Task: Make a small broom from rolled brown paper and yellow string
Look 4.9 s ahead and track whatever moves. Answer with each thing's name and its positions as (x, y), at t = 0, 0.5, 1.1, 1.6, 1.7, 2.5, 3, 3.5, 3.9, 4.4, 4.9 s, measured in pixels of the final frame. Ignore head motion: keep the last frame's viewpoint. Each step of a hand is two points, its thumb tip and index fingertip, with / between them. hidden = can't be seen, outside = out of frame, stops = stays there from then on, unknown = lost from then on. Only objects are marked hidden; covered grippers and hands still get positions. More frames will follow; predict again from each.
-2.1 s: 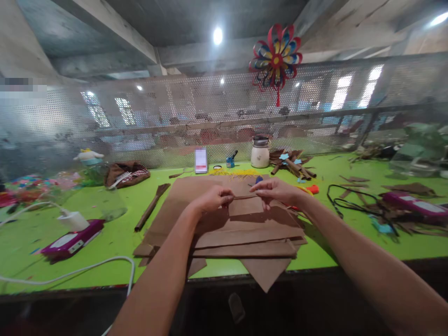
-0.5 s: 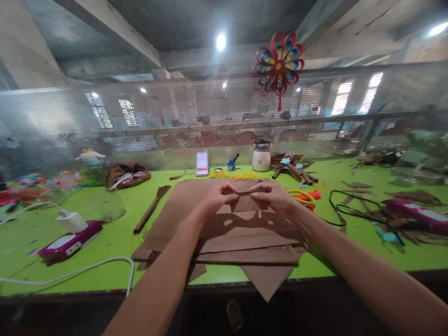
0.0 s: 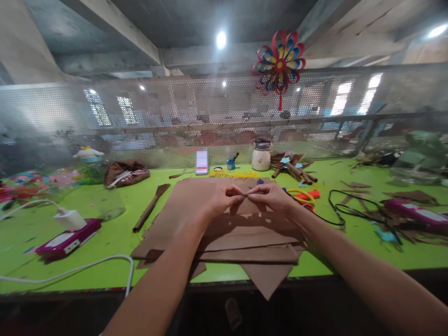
brown paper piece, loosely rolled: (244, 201) (247, 196) (244, 198) (248, 189) (254, 183) (370, 315) (326, 284) (241, 199) (242, 199) (243, 196) (242, 200)
left hand: (247, 197)/(245, 198) (243, 196)/(245, 197) (243, 197)/(235, 208) (227, 182)/(234, 193) (228, 183)/(233, 193) (240, 201)/(236, 207) (241, 201)/(237, 207) unknown
right hand: (250, 197)/(247, 197) (254, 199)/(247, 195) (250, 199)/(245, 197) (260, 182)/(256, 181) (266, 177)/(264, 176) (350, 292)/(339, 300) (310, 254)/(308, 257) (245, 190)/(245, 192) (247, 191)/(246, 194) (250, 196)/(246, 193) (249, 198)/(244, 195)

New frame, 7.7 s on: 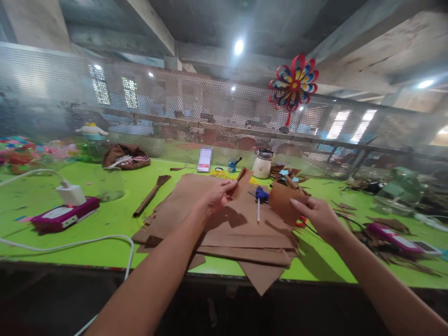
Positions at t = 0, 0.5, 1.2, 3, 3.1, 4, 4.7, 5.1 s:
brown paper piece, loosely rolled: (240, 183) (239, 183) (250, 193) (249, 185) (250, 185) (238, 178) (249, 190) (248, 192)
brown paper piece: (286, 203) (240, 199) (250, 207) hidden hidden (239, 199) (254, 198) (252, 201)
left hand: (237, 184)/(238, 186) (238, 181)/(240, 184) (245, 190)/(244, 197) (245, 187)/(246, 189) (246, 186)/(247, 189) (234, 179)/(239, 179) (251, 194)/(245, 205) (252, 196)/(249, 205)
right hand: (288, 204)/(284, 208) (245, 186)/(241, 185) (264, 182)/(250, 185) unknown

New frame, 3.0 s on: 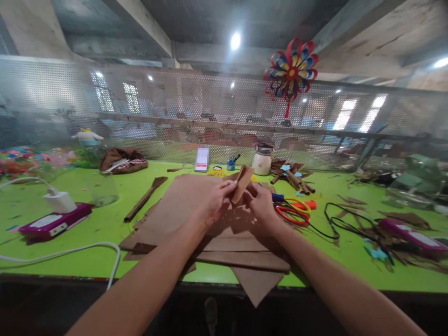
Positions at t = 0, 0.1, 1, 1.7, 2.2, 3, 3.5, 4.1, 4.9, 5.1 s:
brown paper piece, loosely rolled: (242, 184) (243, 184) (231, 176) (242, 189) (242, 191) (227, 203) (231, 197) (235, 190) (235, 186) (227, 186)
brown paper piece: hidden hidden (233, 199) (248, 198) (245, 201) (232, 210) (242, 202) (245, 203) (236, 217) (232, 219)
left hand: (238, 185)/(240, 188) (239, 185)/(241, 188) (227, 177)/(232, 177) (244, 193)/(238, 206) (245, 195)/(242, 205) unknown

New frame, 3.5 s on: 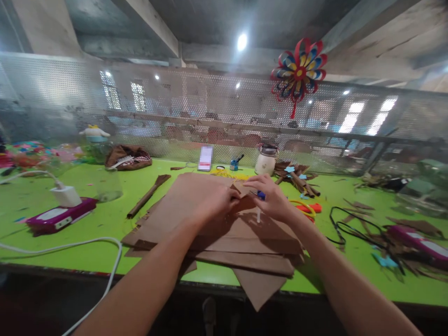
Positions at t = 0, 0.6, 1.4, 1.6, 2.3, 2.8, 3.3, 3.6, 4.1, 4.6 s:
brown paper piece, loosely rolled: (234, 197) (238, 190) (238, 186) (230, 186) (226, 188) (218, 184) (228, 186) (228, 186) (230, 195) (229, 192)
brown paper piece: (245, 203) (248, 203) (239, 217) (235, 220) (230, 227) (237, 199) (243, 197) (244, 193) (242, 204) (242, 207)
right hand: (252, 196)/(243, 190) (256, 198)/(254, 198) (249, 205)/(249, 206) (245, 207)/(244, 208) (237, 214)/(240, 216) (248, 193)/(248, 194) (250, 191)/(251, 192) (252, 195)/(250, 192) (249, 202)/(244, 202) (248, 202)/(245, 197)

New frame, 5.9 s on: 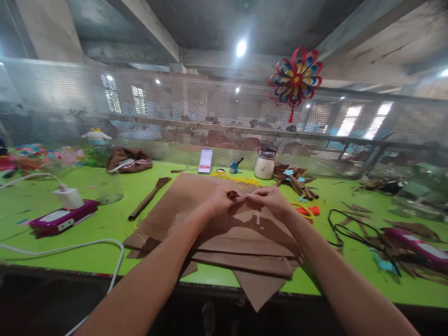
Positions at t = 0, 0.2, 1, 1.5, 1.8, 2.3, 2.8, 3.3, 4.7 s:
brown paper piece, loosely rolled: (232, 195) (233, 196) (226, 193) (229, 194) (225, 190) (229, 195) (222, 186) (222, 185) (230, 195)
brown paper piece: (244, 204) (244, 204) (245, 200) (249, 195) (249, 194) (247, 210) (241, 197) (241, 194) (242, 203)
left hand: (249, 201)/(239, 209) (247, 202)/(237, 209) (243, 201)/(231, 206) (243, 203)/(242, 211) (239, 193)/(239, 200) (244, 202)/(240, 203) (238, 192)/(236, 197) (238, 194)/(237, 190) (240, 201)/(240, 202)
right hand: (249, 197)/(249, 204) (249, 197)/(249, 204) (255, 193)/(256, 201) (251, 200)/(246, 201) (252, 192)/(246, 197) (242, 205)/(246, 217) (248, 196)/(246, 195) (251, 195)/(247, 190) (250, 202)/(248, 197)

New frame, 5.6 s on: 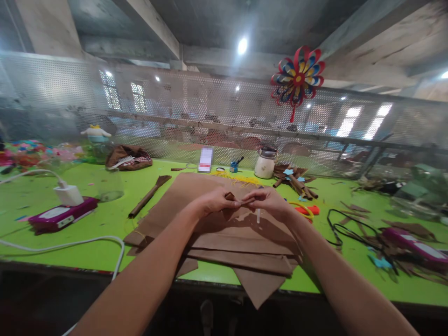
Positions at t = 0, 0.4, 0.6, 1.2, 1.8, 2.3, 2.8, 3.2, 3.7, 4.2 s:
brown paper piece: (242, 208) (243, 206) (245, 207) (243, 207) (242, 206) (243, 204) (241, 202) (242, 199) (241, 200) (242, 203)
right hand: (249, 206)/(243, 201) (245, 204)/(246, 206) (246, 204)/(249, 207) (249, 204)/(252, 208) (251, 204)/(252, 208) (252, 202)/(252, 207) (250, 199)/(254, 205) (255, 198)/(255, 203) (250, 203)/(249, 205) (247, 202)/(252, 211)

